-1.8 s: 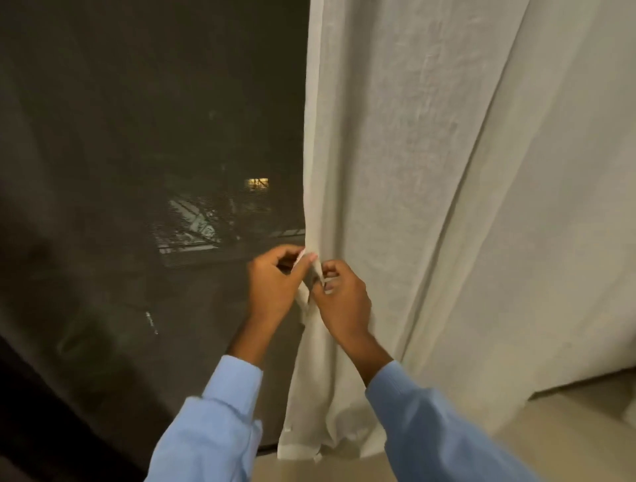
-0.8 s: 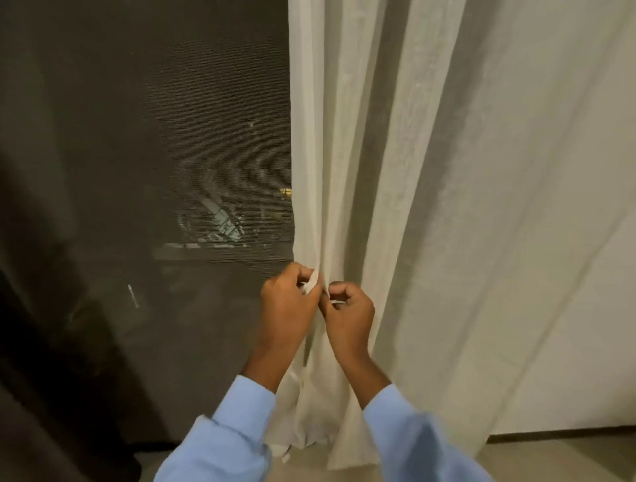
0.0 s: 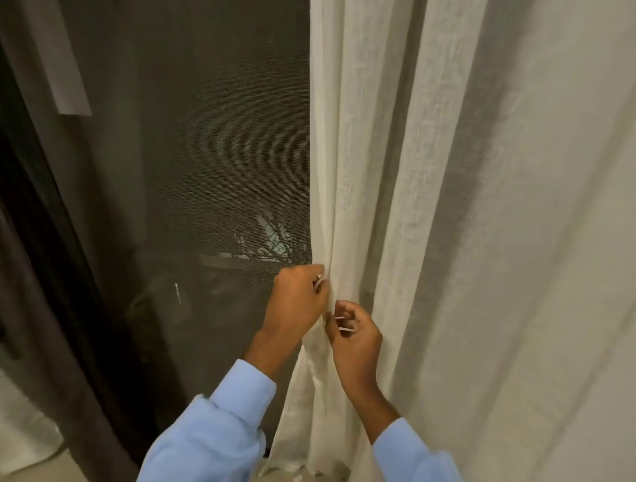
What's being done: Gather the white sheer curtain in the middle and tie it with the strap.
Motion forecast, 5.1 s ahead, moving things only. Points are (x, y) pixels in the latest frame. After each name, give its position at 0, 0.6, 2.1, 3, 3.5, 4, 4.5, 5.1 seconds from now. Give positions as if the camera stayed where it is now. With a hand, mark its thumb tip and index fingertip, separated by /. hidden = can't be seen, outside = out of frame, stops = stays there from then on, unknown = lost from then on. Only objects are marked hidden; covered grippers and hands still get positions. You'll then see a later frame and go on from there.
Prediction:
white sheer curtain: (417, 258) (410, 264) (393, 282) (415, 279) (419, 266) (394, 259) (380, 266) (380, 277)
white fabric strap: (316, 368) (312, 383) (323, 389) (329, 390) (331, 394) (314, 387) (326, 382) (314, 384)
left hand: (321, 279)/(315, 292) (334, 283)/(324, 302) (348, 301)/(335, 317) (349, 304)/(339, 322) (339, 305)/(334, 320) (325, 296)/(324, 305) (341, 296)/(340, 297) (341, 304)/(339, 307)
right hand: (328, 311)/(331, 304) (326, 320)/(324, 315) (340, 331)/(339, 320) (420, 318)/(499, 310) (418, 322)/(461, 308) (410, 319)/(414, 330) (350, 320)/(352, 310) (345, 324)/(343, 309)

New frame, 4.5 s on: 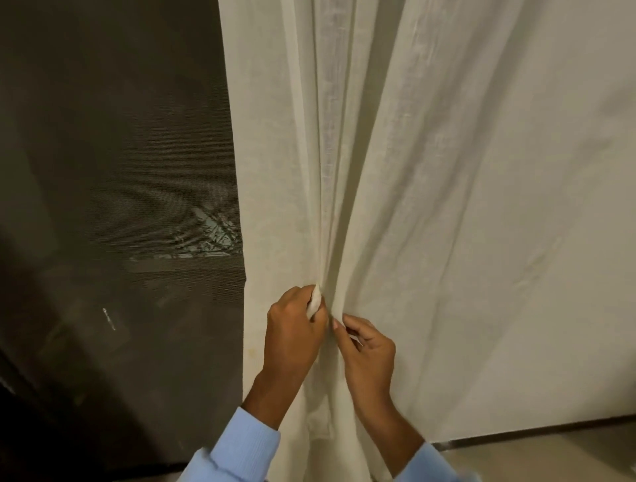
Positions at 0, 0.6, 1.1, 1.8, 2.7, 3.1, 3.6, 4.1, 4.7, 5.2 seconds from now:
white sheer curtain: (358, 258) (361, 271) (363, 274) (380, 256) (369, 230) (344, 225) (298, 219) (276, 225) (324, 241) (325, 247)
white fabric strap: (319, 403) (308, 412) (308, 417) (312, 392) (326, 407) (293, 408) (244, 399) (224, 393) (270, 390) (292, 395)
left hand: (319, 300)/(319, 301) (322, 310)/(321, 314) (326, 311)/(320, 325) (305, 296)/(304, 309) (313, 305)/(306, 308) (279, 304)/(270, 302) (234, 287)/(225, 281) (225, 285)/(221, 283) (282, 289)/(277, 294) (317, 303)/(305, 319)
right hand: (333, 324)/(335, 314) (328, 330)/(325, 315) (322, 341)/(319, 331) (398, 327)/(478, 296) (372, 290)/(432, 254) (355, 285)/(418, 250) (334, 279)/(405, 254) (349, 282)/(365, 272) (377, 332)/(391, 322) (328, 300)/(337, 287)

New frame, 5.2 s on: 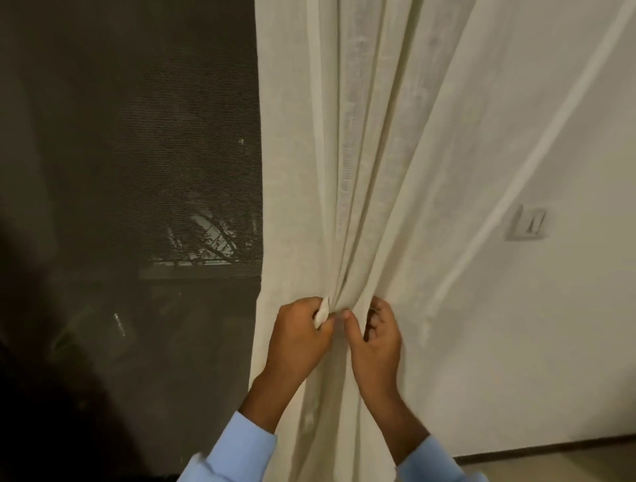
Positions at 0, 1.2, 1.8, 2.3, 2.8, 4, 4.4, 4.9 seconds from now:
white sheer curtain: (343, 258) (344, 261) (342, 261) (348, 262) (368, 265) (361, 251) (358, 248) (369, 242)
white fabric strap: (311, 403) (331, 381) (334, 395) (345, 374) (356, 364) (370, 321) (399, 302) (385, 314)
left hand: (335, 313)/(323, 328) (346, 311)/(324, 328) (349, 288)/(342, 326) (362, 299)/(342, 299) (366, 309)/(362, 296) (348, 274)/(346, 268) (347, 274)/(341, 269) (380, 276)/(355, 237)
right hand: (345, 310)/(355, 297) (373, 311)/(401, 289) (332, 330)/(347, 295) (355, 323)/(354, 338) (350, 325)/(345, 338) (349, 331)/(366, 323) (418, 301)/(417, 300) (370, 271)/(367, 271)

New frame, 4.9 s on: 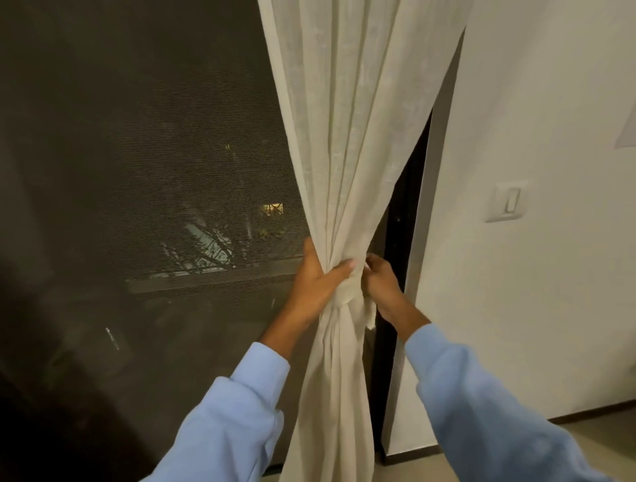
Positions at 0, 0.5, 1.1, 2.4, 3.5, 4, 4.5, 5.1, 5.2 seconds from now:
white sheer curtain: (343, 234) (346, 231) (349, 244) (351, 239) (364, 237) (362, 239) (365, 242) (354, 236) (353, 234)
white fabric strap: (369, 303) (346, 296) (342, 291) (364, 338) (384, 281) (362, 292) (367, 291) (358, 279) (357, 277)
left hand: (356, 265)/(330, 230) (365, 261)/(363, 243) (339, 296)/(341, 277) (359, 281)/(344, 279) (367, 263)/(364, 252) (357, 281)/(361, 262) (362, 301)/(367, 276) (348, 284)/(350, 280) (349, 281)/(353, 287)
right hand: (352, 262)/(349, 263) (346, 262)/(340, 268) (327, 297)/(350, 276) (357, 293)/(353, 288) (403, 269)/(393, 266) (369, 275)/(357, 273) (364, 284)/(356, 280) (347, 300)/(359, 288) (349, 299)/(356, 286)

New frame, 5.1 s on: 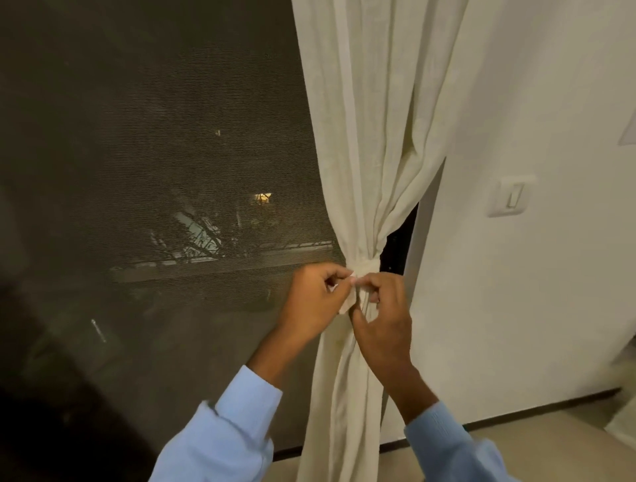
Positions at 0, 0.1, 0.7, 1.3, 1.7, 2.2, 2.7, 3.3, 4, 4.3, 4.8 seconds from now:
white sheer curtain: (360, 229) (359, 226) (359, 224) (352, 217) (346, 218) (348, 216) (352, 217) (347, 229) (343, 228) (347, 230) (341, 231)
white fabric strap: (362, 273) (361, 271) (368, 271) (347, 258) (345, 271) (349, 274) (343, 274) (343, 262) stops
left hand: (352, 278)/(355, 275) (354, 275)/(358, 282) (359, 271)/(353, 262) (355, 281)/(342, 259) (340, 279)/(326, 258) (339, 276)/(333, 258) (343, 284)/(340, 266) (332, 295)/(334, 307) (332, 307)/(337, 313) (339, 324)/(345, 332) (352, 401)/(345, 390)
right hand: (351, 295)/(363, 283) (353, 294)/(361, 281) (367, 282)/(368, 269) (352, 254)/(349, 240) (349, 257)/(347, 264) (348, 258)/(337, 259) (348, 271)/(338, 256) (338, 306)/(345, 307) (341, 322)/(351, 312) (349, 329)/(366, 337) (370, 351)/(371, 343)

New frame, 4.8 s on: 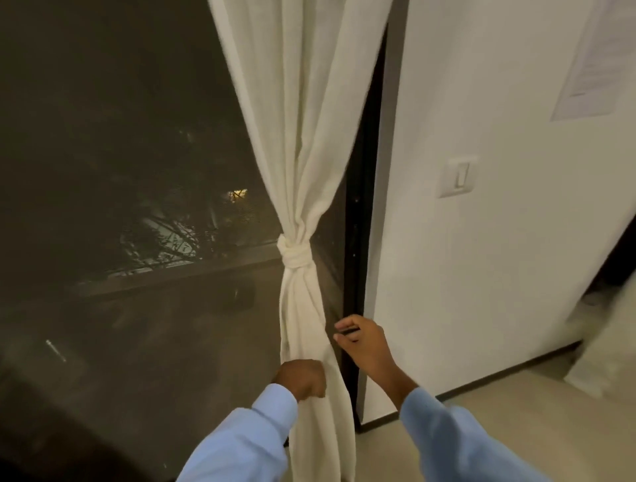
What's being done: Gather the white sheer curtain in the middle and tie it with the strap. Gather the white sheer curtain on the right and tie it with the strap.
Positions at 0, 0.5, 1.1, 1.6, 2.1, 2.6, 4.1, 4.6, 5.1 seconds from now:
white sheer curtain: (298, 224) (272, 224) hidden hidden hidden hidden hidden hidden hidden
white sheer curtain: (611, 343) (611, 343) (611, 343) (611, 343) (611, 343) (611, 343) outside outside outside
left hand: (321, 387)/(315, 378) (456, 361)/(454, 356) outside outside outside outside outside outside outside
right hand: (335, 337)/(335, 330) (465, 361)/(459, 357) outside outside outside outside outside outside outside

